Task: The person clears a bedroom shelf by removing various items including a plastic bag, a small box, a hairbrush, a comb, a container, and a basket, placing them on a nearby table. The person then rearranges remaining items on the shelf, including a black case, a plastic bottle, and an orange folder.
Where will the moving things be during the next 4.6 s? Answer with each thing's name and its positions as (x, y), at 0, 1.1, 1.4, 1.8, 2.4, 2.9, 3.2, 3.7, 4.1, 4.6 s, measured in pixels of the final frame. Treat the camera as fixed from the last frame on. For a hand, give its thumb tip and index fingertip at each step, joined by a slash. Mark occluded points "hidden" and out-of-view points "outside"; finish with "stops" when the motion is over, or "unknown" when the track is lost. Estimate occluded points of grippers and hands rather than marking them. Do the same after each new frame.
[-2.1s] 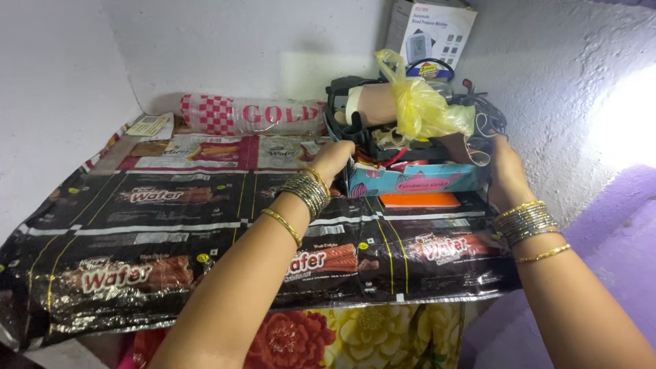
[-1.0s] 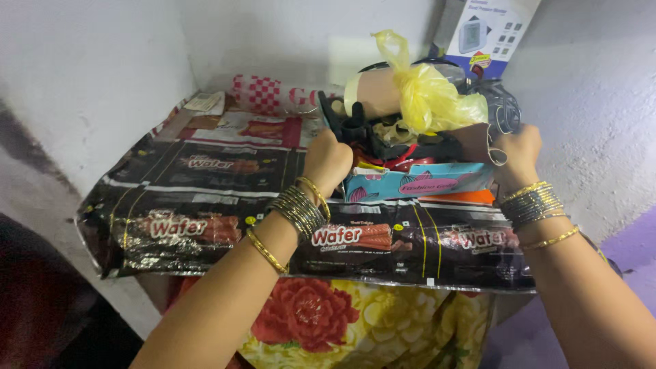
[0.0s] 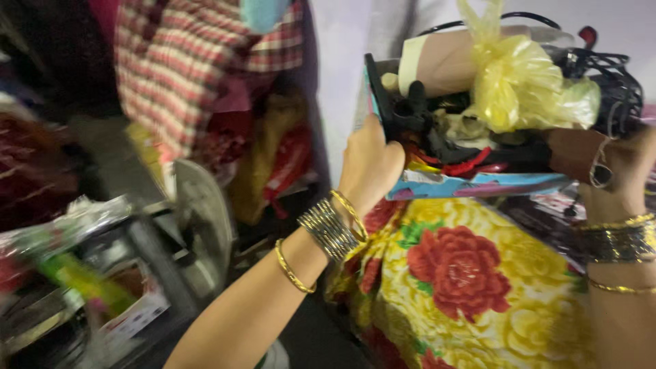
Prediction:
blue cardboard box full of clutter: (497, 118) (176, 198) (166, 163) (102, 146) (75, 190) (78, 204) (87, 204) (93, 209) (76, 202) (42, 211)
left hand: (388, 143)/(379, 134) (115, 254)/(109, 239) (102, 213)/(94, 201) (64, 194)/(56, 180) (33, 255)/(12, 230) (41, 274)/(17, 251) (44, 273)/(20, 250) (61, 271)/(29, 256) (50, 260)/(2, 255) (78, 222)/(50, 187)
right hand: (602, 138)/(600, 134) (261, 178)/(262, 162) (256, 150)/(258, 146) (172, 148)/(179, 143) (170, 189)/(169, 188) (172, 195)/(173, 188) (177, 199)/(175, 193) (182, 207)/(181, 197) (199, 203)/(200, 188) (171, 211)/(171, 208)

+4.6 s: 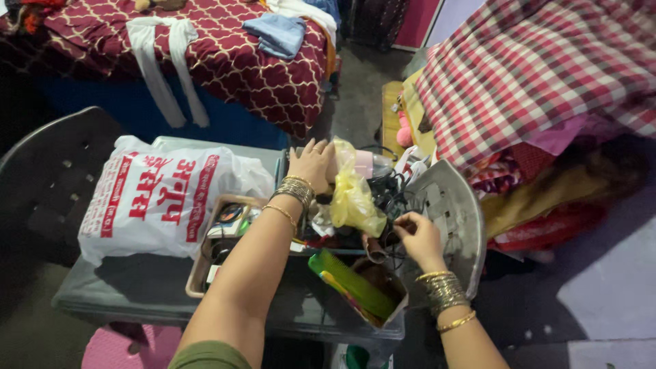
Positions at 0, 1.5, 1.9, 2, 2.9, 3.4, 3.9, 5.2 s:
left hand: (328, 188)/(331, 142) (319, 152)/(326, 110) (393, 183)/(420, 141) (424, 200)/(458, 157) outside unknown
right hand: (397, 227)/(399, 222) (397, 212)/(396, 206) (453, 233)/(455, 228) (479, 248)/(484, 245) unknown

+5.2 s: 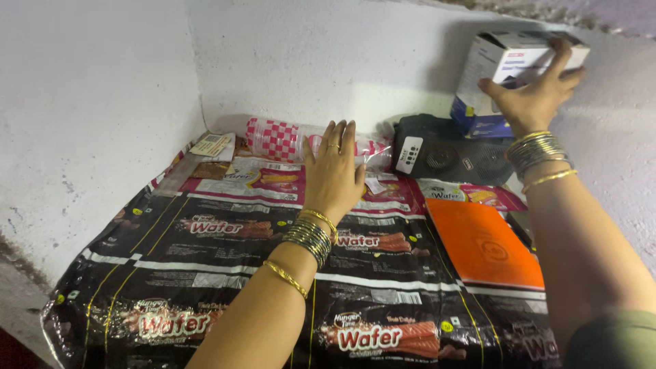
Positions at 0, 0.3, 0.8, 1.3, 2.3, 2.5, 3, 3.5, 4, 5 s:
white blood pressure monitor box: (516, 82) (484, 86) (435, 170) outside hidden hidden hidden hidden hidden hidden
left hand: (362, 165)/(349, 123) (365, 152)/(345, 113) (367, 187)/(352, 127) outside unknown
right hand: (486, 88)/(559, 41) (458, 108)/(539, 49) (417, 210)/(500, 117) outside/(391, 276) unknown

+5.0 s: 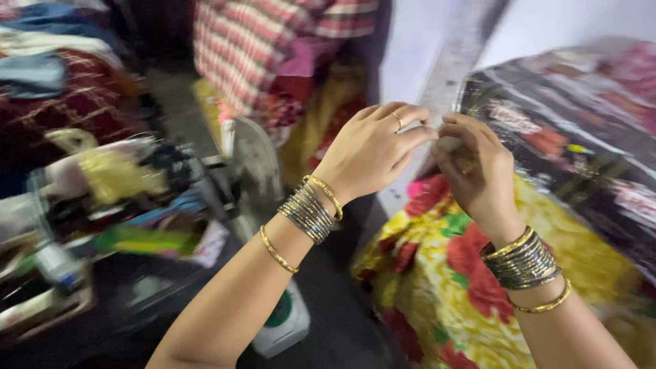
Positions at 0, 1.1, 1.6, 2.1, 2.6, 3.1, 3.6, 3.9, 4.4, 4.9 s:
clear sleeve of plastic cups with pink print: (633, 64) (633, 64) outside outside outside outside outside outside stops
left hand: (412, 145)/(430, 135) outside outside outside outside outside outside outside outside outside
right hand: (434, 151)/(442, 131) outside outside outside outside outside outside outside outside outside

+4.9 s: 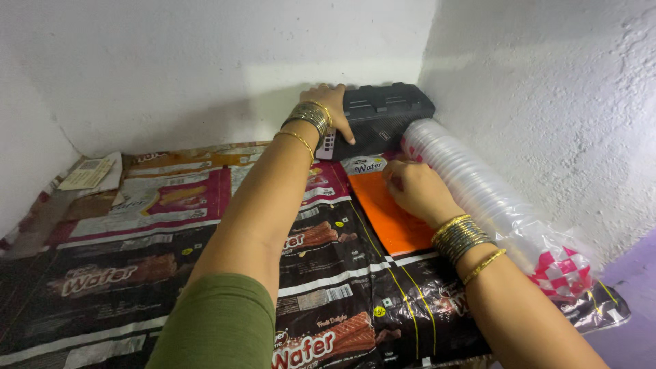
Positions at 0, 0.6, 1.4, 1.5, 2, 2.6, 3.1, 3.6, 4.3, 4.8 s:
clear sleeve of plastic cups with pink print: (492, 205) (492, 205) (492, 205) (492, 205) (492, 205) (459, 196) (390, 153) (272, 135) (284, 145) (284, 145)
black portable speaker: (374, 120) (313, 103) (142, 146) (141, 146) (142, 137) (122, 143) (125, 137) (119, 140) stops
left hand: (349, 144)/(339, 93) (274, 142)/(269, 68) (81, 183)/(77, 111) (83, 178)/(79, 113) (93, 162)/(75, 105) (168, 176)/(200, 151) (172, 170)/(200, 135) (171, 172)/(178, 124) (173, 183)/(166, 167) (199, 176)/(190, 179)
right hand: (391, 182)/(387, 177) (390, 190)/(390, 189) (380, 198)/(380, 195) (380, 197)/(380, 195) (388, 180)/(389, 175) (431, 186)/(430, 154) (349, 154)/(310, 117) (265, 150)/(232, 126) (269, 155)/(282, 155) (280, 149)/(284, 148)

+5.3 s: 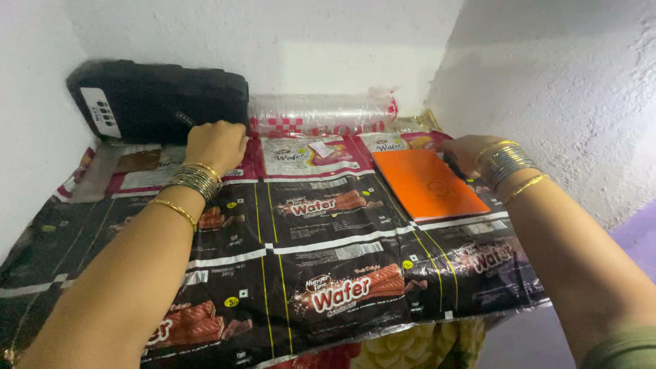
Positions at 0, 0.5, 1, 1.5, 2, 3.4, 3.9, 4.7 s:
small dark olive box: (458, 162) (424, 127) (261, 86) (229, 88) (251, 94) stops
orange booklet: (428, 183) (428, 183) (428, 183) (428, 183) (428, 183) (330, 155) (178, 164) (202, 180)
left hand: (246, 138)/(236, 142) (241, 133)/(232, 136) (221, 128)/(218, 129) (216, 128)/(214, 128) (240, 133)/(228, 137) (304, 127)/(303, 114) (144, 130)/(143, 144) (144, 141)/(156, 148)
right hand: (462, 164)/(436, 150) (419, 150)/(414, 114) (273, 112)/(253, 65) (245, 105)/(224, 61) (313, 115)/(331, 123) (353, 144)/(341, 136) (214, 151)/(216, 125) (224, 131)/(212, 134)

